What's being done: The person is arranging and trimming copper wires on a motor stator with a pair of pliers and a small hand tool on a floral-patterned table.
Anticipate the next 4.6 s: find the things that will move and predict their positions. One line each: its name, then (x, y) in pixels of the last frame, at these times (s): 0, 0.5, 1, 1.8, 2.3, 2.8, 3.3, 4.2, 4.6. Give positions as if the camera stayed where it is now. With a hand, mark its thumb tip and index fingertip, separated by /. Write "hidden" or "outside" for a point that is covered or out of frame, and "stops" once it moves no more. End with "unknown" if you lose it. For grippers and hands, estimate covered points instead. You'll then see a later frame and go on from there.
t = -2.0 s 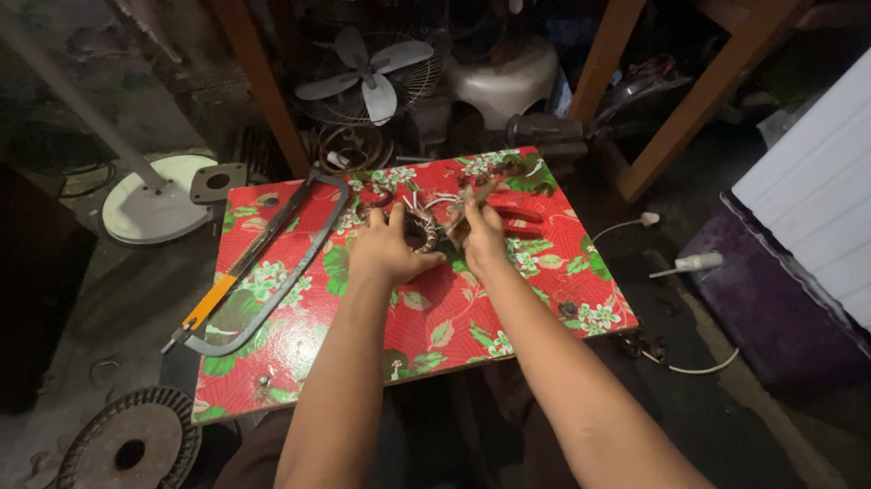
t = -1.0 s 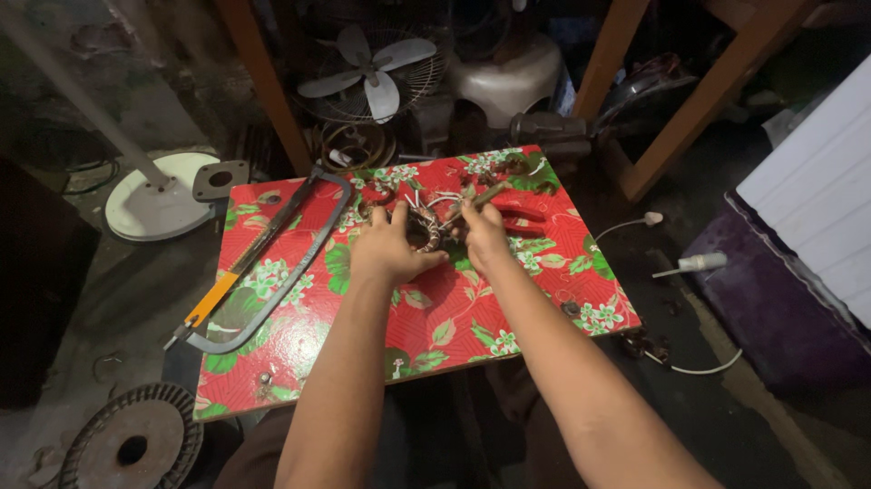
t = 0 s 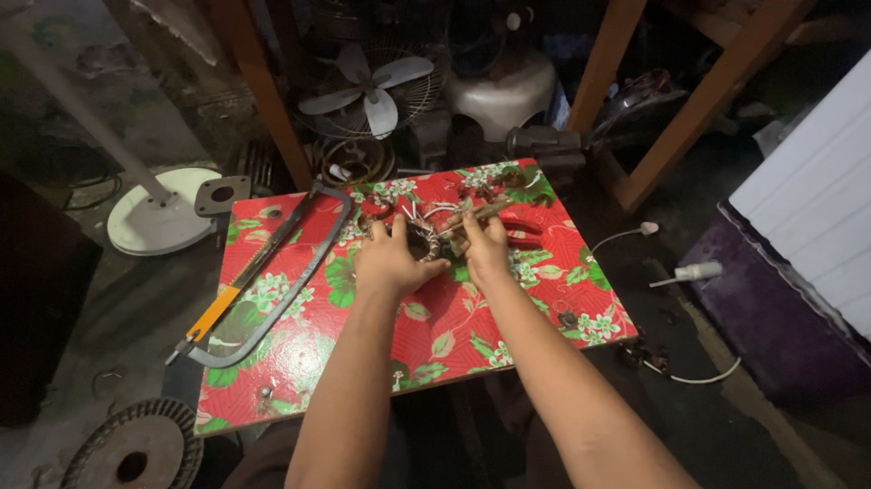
motor stator with copper windings: (418, 244) (420, 245) (421, 247) (421, 248) (418, 244) (423, 246) (417, 247) (399, 248) (423, 253)
left hand: (447, 269)/(396, 214) (449, 271)/(402, 213) (452, 270)/(402, 215) (452, 271)/(402, 217) (445, 251)/(422, 218) (436, 238)/(428, 231) (423, 225)/(418, 226) (468, 216)/(468, 203) (445, 274)/(435, 217)

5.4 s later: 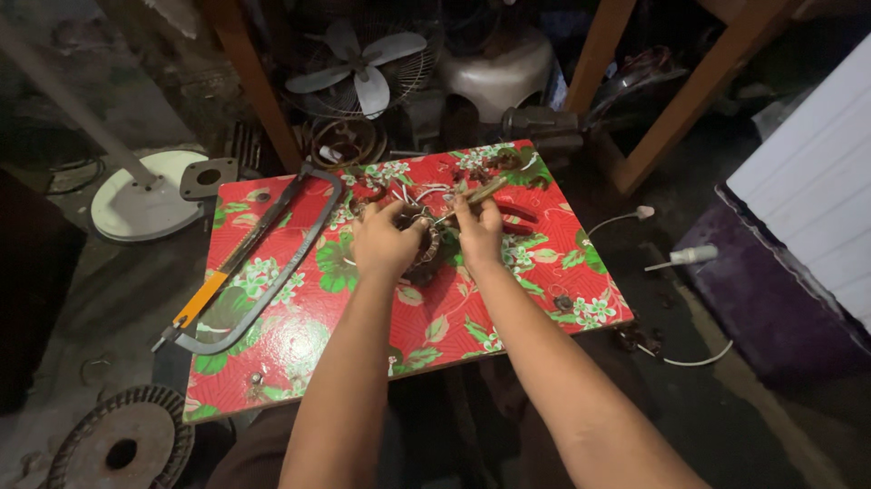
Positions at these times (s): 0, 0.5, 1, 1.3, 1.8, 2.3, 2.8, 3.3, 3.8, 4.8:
left hand: (425, 224)/(407, 208) (422, 218)/(410, 210) (419, 217)/(411, 207) (416, 216)/(402, 204) (418, 210)/(402, 210) (417, 212)/(399, 202) (414, 210)/(397, 195) (421, 207)/(395, 201) (410, 208)/(397, 200) (398, 213)/(398, 207)
right hand: (460, 199)/(462, 197) (461, 198)/(466, 199) (456, 199)/(462, 202) (456, 199)/(461, 199) (448, 207)/(461, 202) (447, 204)/(463, 195) (445, 207)/(464, 201) (444, 218)/(464, 213) (457, 206)/(470, 201) (473, 219)/(467, 211)

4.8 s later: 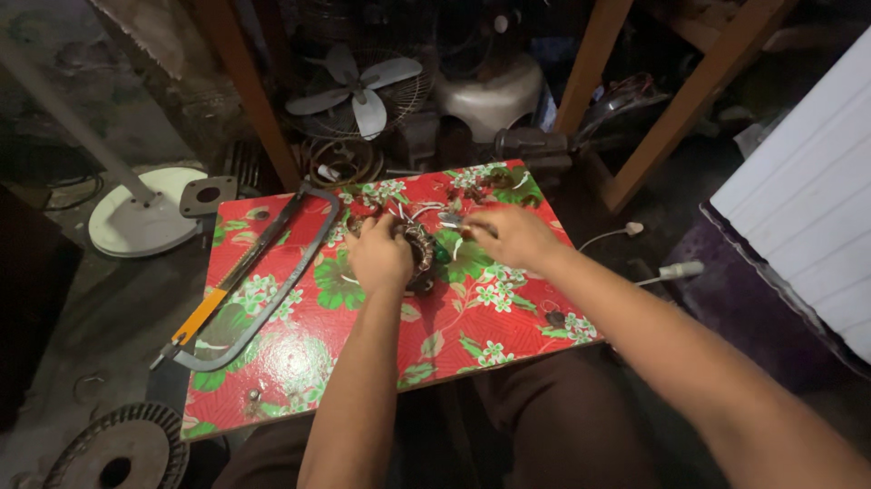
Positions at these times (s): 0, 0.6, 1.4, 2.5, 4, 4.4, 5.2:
small wooden-handled hand tool: (465, 228) (442, 235) (438, 242) (428, 240) hidden hidden hidden
right hand: (471, 234)/(466, 226) (444, 242)/(443, 235) (441, 255)/(444, 249) (425, 243)/(438, 242) (443, 216)/(438, 215) (416, 248)/(415, 239) (431, 233)/(433, 227)

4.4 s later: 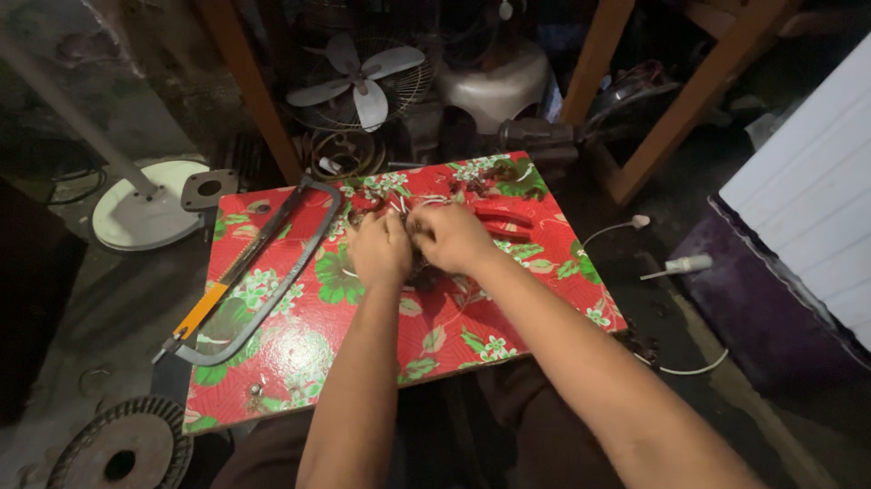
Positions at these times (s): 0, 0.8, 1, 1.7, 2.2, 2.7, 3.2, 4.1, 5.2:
small wooden-handled hand tool: hidden hidden hidden (466, 250) (452, 227) (453, 234) (454, 234) hidden (434, 230)
left hand: (393, 210)/(394, 222) (403, 213)/(396, 213) (400, 208)/(398, 214) (408, 239)/(403, 216) (427, 234)/(410, 217) (421, 239)/(422, 213) (416, 237)/(413, 222) (419, 243)/(427, 224) (419, 235)/(413, 225)
right hand: (417, 241)/(416, 231) (432, 225)/(434, 220) (415, 230)/(412, 223) (475, 243)/(478, 230) (466, 230)/(463, 229) (457, 236)/(462, 238) (459, 237)/(464, 241) (439, 264)/(446, 263) (433, 244)/(441, 241)

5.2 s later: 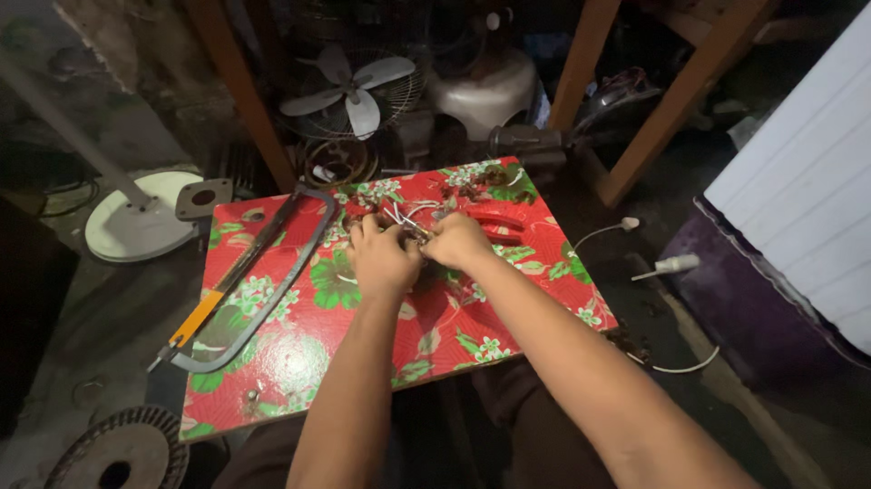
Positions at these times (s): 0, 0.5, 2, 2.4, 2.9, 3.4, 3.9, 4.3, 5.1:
left hand: (411, 241)/(405, 231) (382, 214)/(391, 225) (403, 241)/(392, 219) (404, 240)/(397, 220) (403, 241)/(398, 222) (400, 242)/(400, 224) (403, 244)/(397, 215) (402, 248)/(402, 224) (404, 246)/(393, 221)
right hand: (425, 250)/(433, 247) (426, 258)/(435, 247) (439, 241)/(428, 235) (440, 236)/(430, 234) (436, 232)/(431, 226) (435, 237)/(430, 234) (436, 240)/(429, 235) stops

